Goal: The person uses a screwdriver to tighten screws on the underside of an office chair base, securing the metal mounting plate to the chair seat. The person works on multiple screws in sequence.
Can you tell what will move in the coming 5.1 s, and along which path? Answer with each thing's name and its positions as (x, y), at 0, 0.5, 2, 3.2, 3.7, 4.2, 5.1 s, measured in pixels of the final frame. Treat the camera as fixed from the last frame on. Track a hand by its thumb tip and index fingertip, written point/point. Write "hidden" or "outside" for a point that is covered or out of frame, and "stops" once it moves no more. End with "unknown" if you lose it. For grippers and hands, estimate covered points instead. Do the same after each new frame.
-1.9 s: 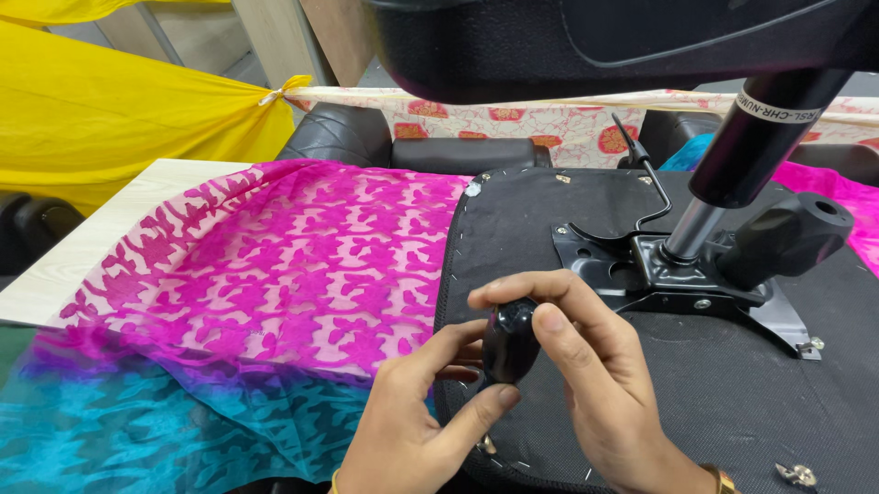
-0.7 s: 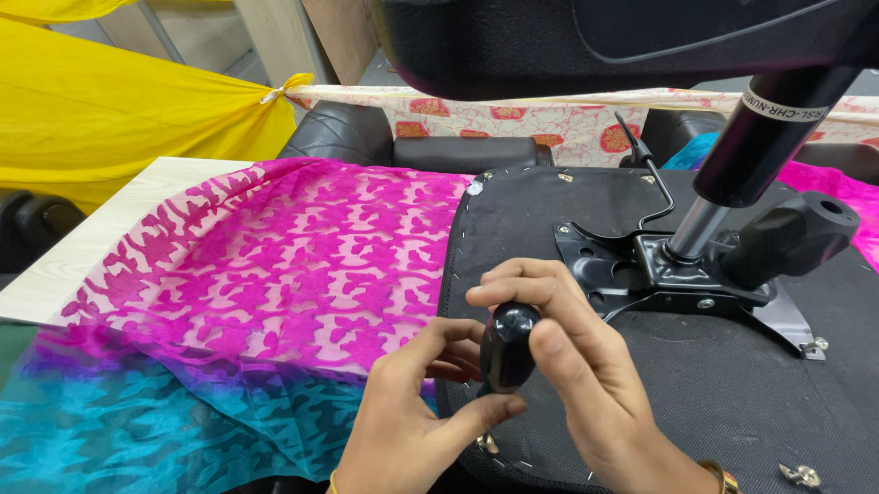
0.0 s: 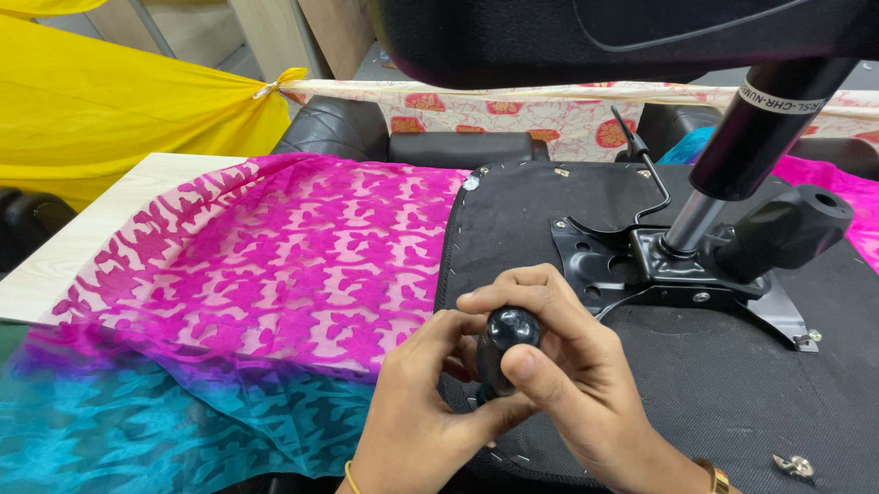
left hand: (536, 402)/(499, 332) (533, 405)/(492, 354) (503, 409)/(481, 361) (512, 417)/(493, 353) (504, 411)/(498, 352) (515, 408)/(502, 353) (513, 429)/(488, 353)
right hand: (517, 350)/(472, 308) (565, 351)/(484, 288) (481, 391)/(494, 280) (486, 383)/(489, 288) (493, 391)/(495, 288) (527, 368)/(504, 289) (504, 383)/(501, 298)

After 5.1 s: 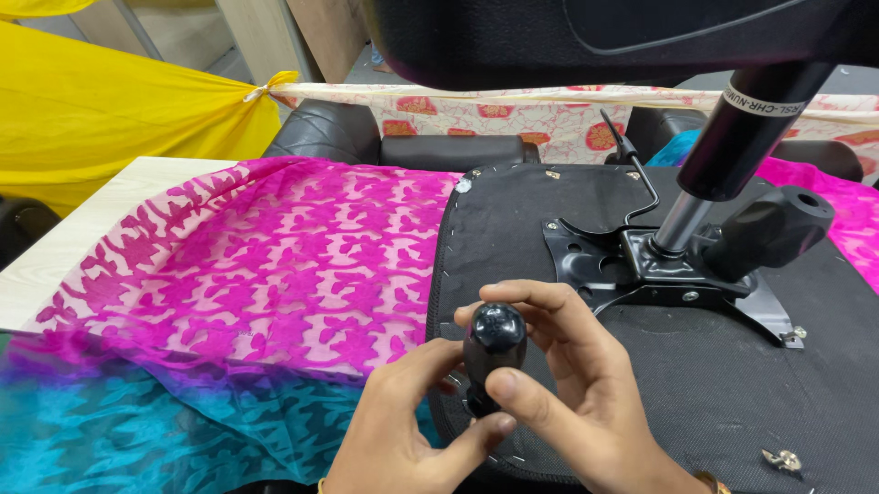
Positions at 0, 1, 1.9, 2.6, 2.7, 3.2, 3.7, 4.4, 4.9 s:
black-handled screwdriver: (492, 358) (498, 366) (483, 340) (473, 355) (482, 359) (480, 342) (495, 352) (499, 351) (491, 358)
left hand: (504, 429)/(479, 354) (497, 417)/(480, 366) (498, 413)/(483, 339) (496, 405)/(478, 366) (497, 410)/(472, 367) (498, 392)/(490, 341) (485, 417)/(472, 363) (488, 407)/(469, 358) (483, 418)/(462, 368)
right hand: (495, 383)/(491, 298) (465, 415)/(469, 313) (490, 365)/(474, 286) (486, 390)/(456, 311) (474, 408)/(458, 316) (492, 366)/(467, 302) (454, 398)/(464, 308) (475, 387)/(474, 297) (480, 398)/(479, 290)

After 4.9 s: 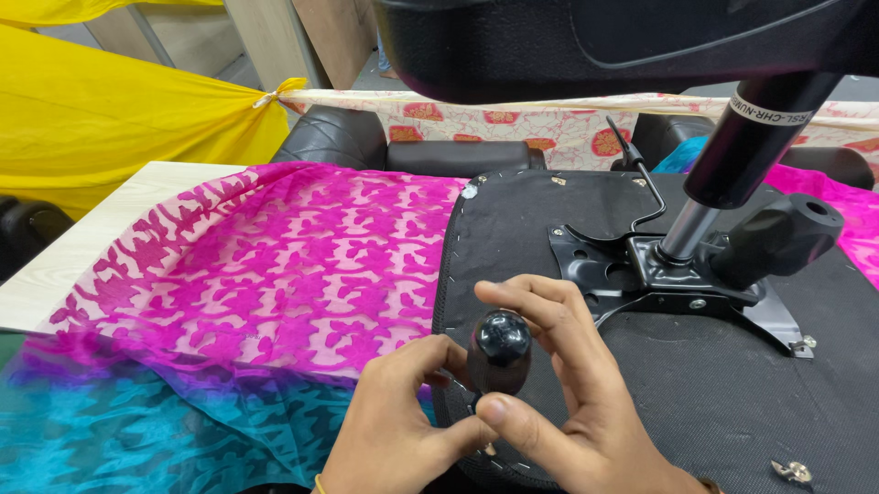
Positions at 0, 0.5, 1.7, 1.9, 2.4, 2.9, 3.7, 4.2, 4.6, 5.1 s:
left hand: (489, 425)/(468, 374) (493, 410)/(492, 349) (518, 424)/(498, 361) (511, 421)/(485, 374) (509, 425)/(493, 369) (525, 436)/(496, 364) (514, 418)/(492, 368) (510, 419)/(493, 366) (520, 426)/(486, 369) (513, 428)/(482, 369)
right hand: (487, 405)/(486, 297) (522, 367)/(500, 278) (532, 378)/(501, 299) (539, 367)/(497, 310) (549, 346)/(499, 312) (545, 357)/(517, 305) (547, 346)/(504, 304) (551, 345)/(508, 302) (513, 377)/(505, 307) (485, 407)/(497, 313)

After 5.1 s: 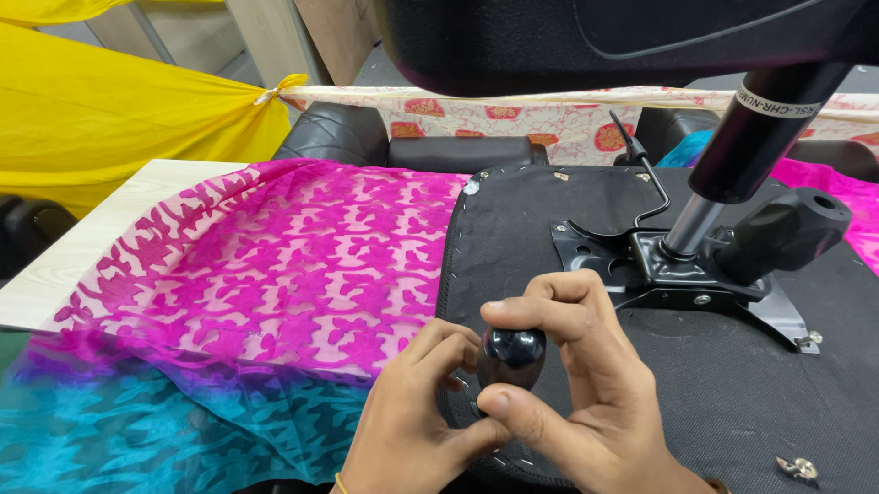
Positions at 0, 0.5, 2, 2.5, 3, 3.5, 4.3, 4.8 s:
black-handled screwdriver: (510, 368) (499, 361) (494, 361) (495, 360) (516, 354) (484, 372) (689, 305) (673, 302)
left hand: (516, 424)/(485, 366) (514, 419)/(490, 368) (504, 450)/(486, 436) (504, 453)/(482, 436) (502, 455)/(487, 436) (499, 451)/(483, 429) (503, 432)/(490, 442) (504, 433)/(483, 429)
right hand: (488, 403)/(499, 309) (510, 393)/(502, 304) (518, 368)/(496, 307) (504, 375)/(493, 312) (503, 368)/(527, 317) (469, 417)/(483, 353) (708, 287)/(754, 244) (676, 304)/(714, 256)

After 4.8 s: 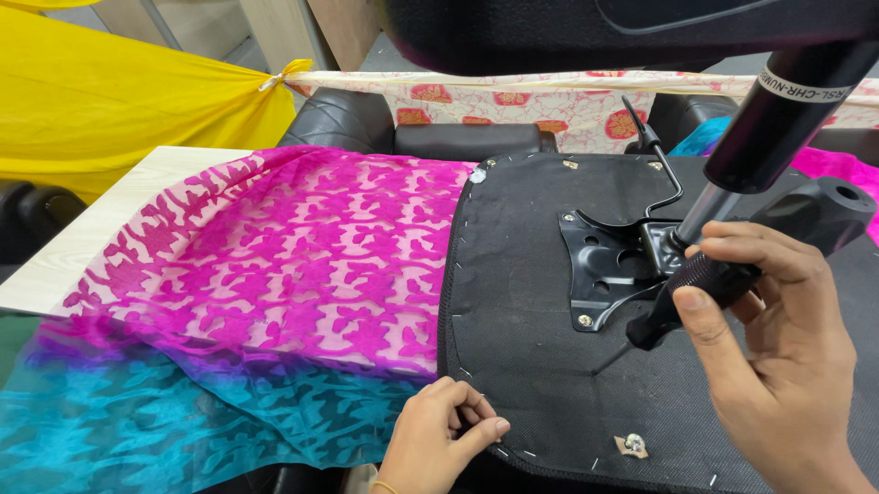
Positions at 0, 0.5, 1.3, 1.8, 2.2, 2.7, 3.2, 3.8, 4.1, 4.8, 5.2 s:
black-handled screwdriver: (681, 296) (673, 296) (673, 298) (683, 297) (664, 290) (689, 245) (662, 245) (667, 228) (662, 226) (641, 246) (629, 248)
left hand: (506, 427)/(485, 422) (504, 436)/(485, 426) (488, 432)/(489, 424) (501, 437)/(482, 411) (498, 440)/(485, 409) (580, 336)/(558, 303) (584, 321)/(577, 312) stops
right hand: (683, 298)/(725, 249) (671, 305)/(710, 249) (669, 306)/(711, 248) (677, 308)/(728, 253) (657, 296)/(688, 239) (673, 233)/(729, 183) (644, 240)/(672, 192) (697, 170)/(679, 159) (690, 171)/(655, 160) (663, 198)/(635, 196) (665, 200)/(612, 209)

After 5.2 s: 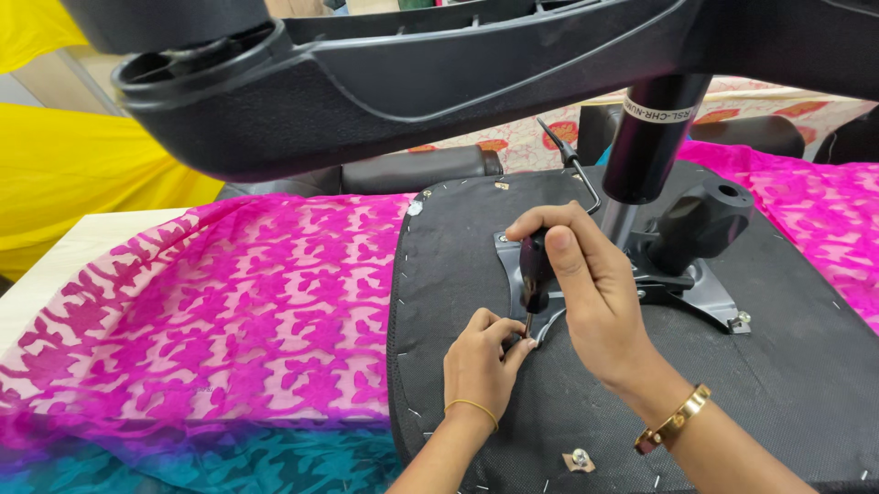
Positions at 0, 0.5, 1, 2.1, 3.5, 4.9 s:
black-handled screwdriver: (536, 274) (553, 271) (556, 288) (550, 277) (560, 269) (557, 278)
right hand: (557, 229)/(518, 239) (568, 229)/(547, 215) (568, 255)/(559, 232) (585, 240)/(556, 222) (598, 241)/(583, 222) (586, 252)/(570, 228)

